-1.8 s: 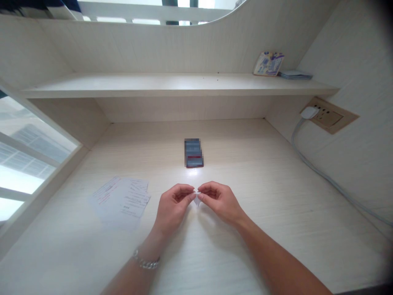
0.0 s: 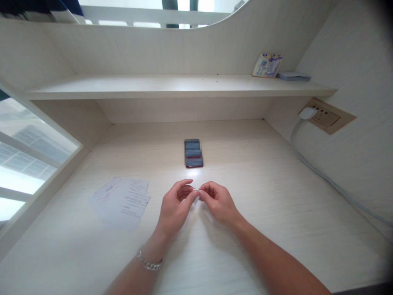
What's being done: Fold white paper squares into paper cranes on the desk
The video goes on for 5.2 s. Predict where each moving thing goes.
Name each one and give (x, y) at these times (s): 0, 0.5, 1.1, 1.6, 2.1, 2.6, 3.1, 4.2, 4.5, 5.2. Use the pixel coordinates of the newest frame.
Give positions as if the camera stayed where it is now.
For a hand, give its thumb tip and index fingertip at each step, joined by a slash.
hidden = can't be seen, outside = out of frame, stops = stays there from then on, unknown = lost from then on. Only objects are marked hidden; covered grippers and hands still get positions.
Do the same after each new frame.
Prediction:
white folded paper crane: (196, 195) (197, 192) (195, 193) (195, 187) (195, 187) (195, 187) (196, 188) (200, 196) (201, 198) (193, 192)
left hand: (197, 193)/(193, 183) (194, 193)/(197, 193) (189, 193)/(192, 191) (195, 193)/(195, 189) (194, 191)/(194, 188) (197, 192)/(196, 187) (195, 191)/(195, 188) (200, 195)/(196, 189) (201, 197)/(198, 192) (194, 191)/(190, 181)
right hand: (200, 191)/(200, 194) (198, 194)/(198, 192) (198, 193)/(196, 195) (198, 195)/(196, 189) (198, 193)/(197, 190) (197, 191)/(197, 189) (197, 192)/(197, 187) (200, 192)/(205, 186) (201, 192)/(203, 186) (195, 196)/(196, 201)

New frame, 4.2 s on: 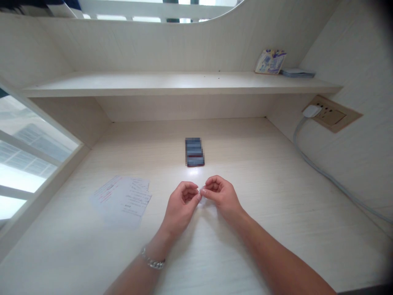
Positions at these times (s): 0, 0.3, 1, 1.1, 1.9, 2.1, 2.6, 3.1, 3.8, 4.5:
white folded paper crane: (202, 196) (203, 198) (195, 192) (196, 193) (198, 195) (197, 195) (198, 198) (197, 197) (197, 204) (198, 199)
left hand: (202, 195)/(198, 189) (203, 197)/(200, 191) (196, 191)/(191, 181) (195, 190)/(194, 185) (198, 191)/(203, 186) (198, 192)/(199, 187) (199, 196)/(197, 189) (197, 194)/(196, 188) (200, 200)/(199, 192) (199, 196)/(197, 191)
right hand: (202, 192)/(207, 186) (203, 191)/(205, 186) (197, 196)/(198, 201) (197, 197)/(198, 202) (202, 193)/(200, 192) (202, 194)/(200, 193) (200, 197)/(199, 195) (200, 195)/(200, 191) (201, 200)/(200, 199) (203, 196)/(199, 195)

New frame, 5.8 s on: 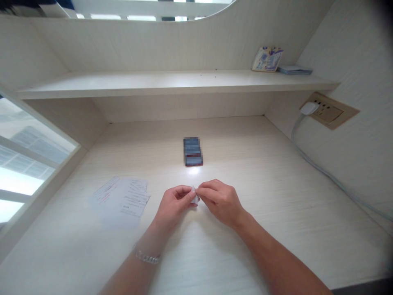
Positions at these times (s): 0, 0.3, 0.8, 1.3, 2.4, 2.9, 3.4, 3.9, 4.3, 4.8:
left hand: (196, 194)/(198, 194) (197, 193)/(197, 191) (197, 193)/(198, 192) (198, 194)/(199, 192) (197, 191)/(198, 192) (194, 189)/(195, 192) (198, 192)/(198, 186) (198, 192)/(195, 186) (199, 194)/(194, 187) (196, 195)/(191, 187)
right hand: (203, 194)/(195, 194) (202, 192)/(196, 191) (199, 191)/(198, 194) (199, 191)/(200, 195) (200, 191)/(198, 195) (198, 192)/(196, 193) (200, 191)/(198, 195) (201, 190)/(198, 193) (202, 187)/(201, 191) (202, 187)/(199, 187)

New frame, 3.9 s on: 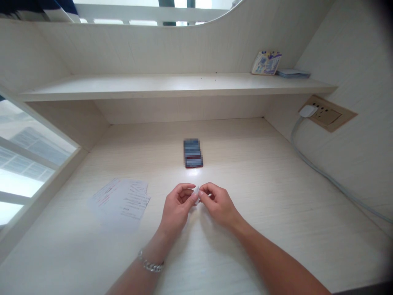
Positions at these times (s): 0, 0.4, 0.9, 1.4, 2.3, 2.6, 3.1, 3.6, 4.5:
left hand: (198, 194)/(195, 188) (199, 196)/(194, 190) (197, 197)/(191, 190) (198, 196)/(197, 193) (193, 192)/(195, 191) (191, 191)/(192, 186) (195, 193)/(194, 190) (194, 195)/(197, 203) (198, 193)/(197, 204)

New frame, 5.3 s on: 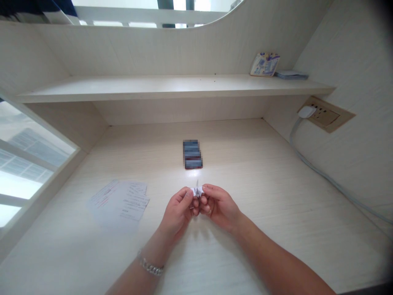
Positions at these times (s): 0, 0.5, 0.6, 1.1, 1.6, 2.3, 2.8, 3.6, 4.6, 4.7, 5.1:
left hand: (194, 191)/(196, 200) (192, 191)/(195, 201) (192, 191)/(195, 201) (194, 192)/(196, 202) (194, 192)/(195, 201) (190, 190)/(190, 199) (189, 191)/(190, 199) (192, 190)/(193, 198) (181, 185)/(186, 200) (179, 184)/(185, 195) (187, 189)/(187, 199)
right hand: (203, 189)/(205, 197) (203, 188)/(204, 197) (204, 188)/(205, 197) (200, 191)/(202, 199) (201, 188)/(200, 199) (203, 186)/(204, 195) (206, 186)/(206, 194) (202, 187)/(204, 193) (205, 185)/(207, 190) (206, 184)/(208, 188) (204, 187)/(207, 192)

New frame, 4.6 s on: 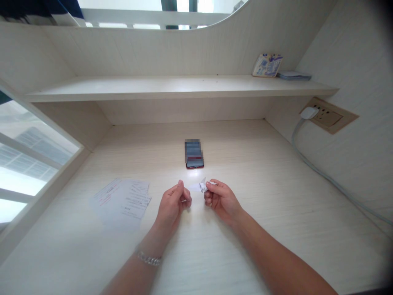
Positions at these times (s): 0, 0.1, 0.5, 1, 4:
white folded paper crane: (202, 187) (203, 186) (201, 188) (194, 184) (250, 132)
left hand: (183, 183)/(188, 198) (182, 182)/(187, 194) (189, 188)/(189, 197) (191, 187)/(190, 196) (209, 189)/(205, 195)
right hand: (207, 184)/(209, 189) (208, 183)/(209, 187) (206, 185)/(208, 191) (209, 179)/(210, 188) (251, 140)/(248, 138)

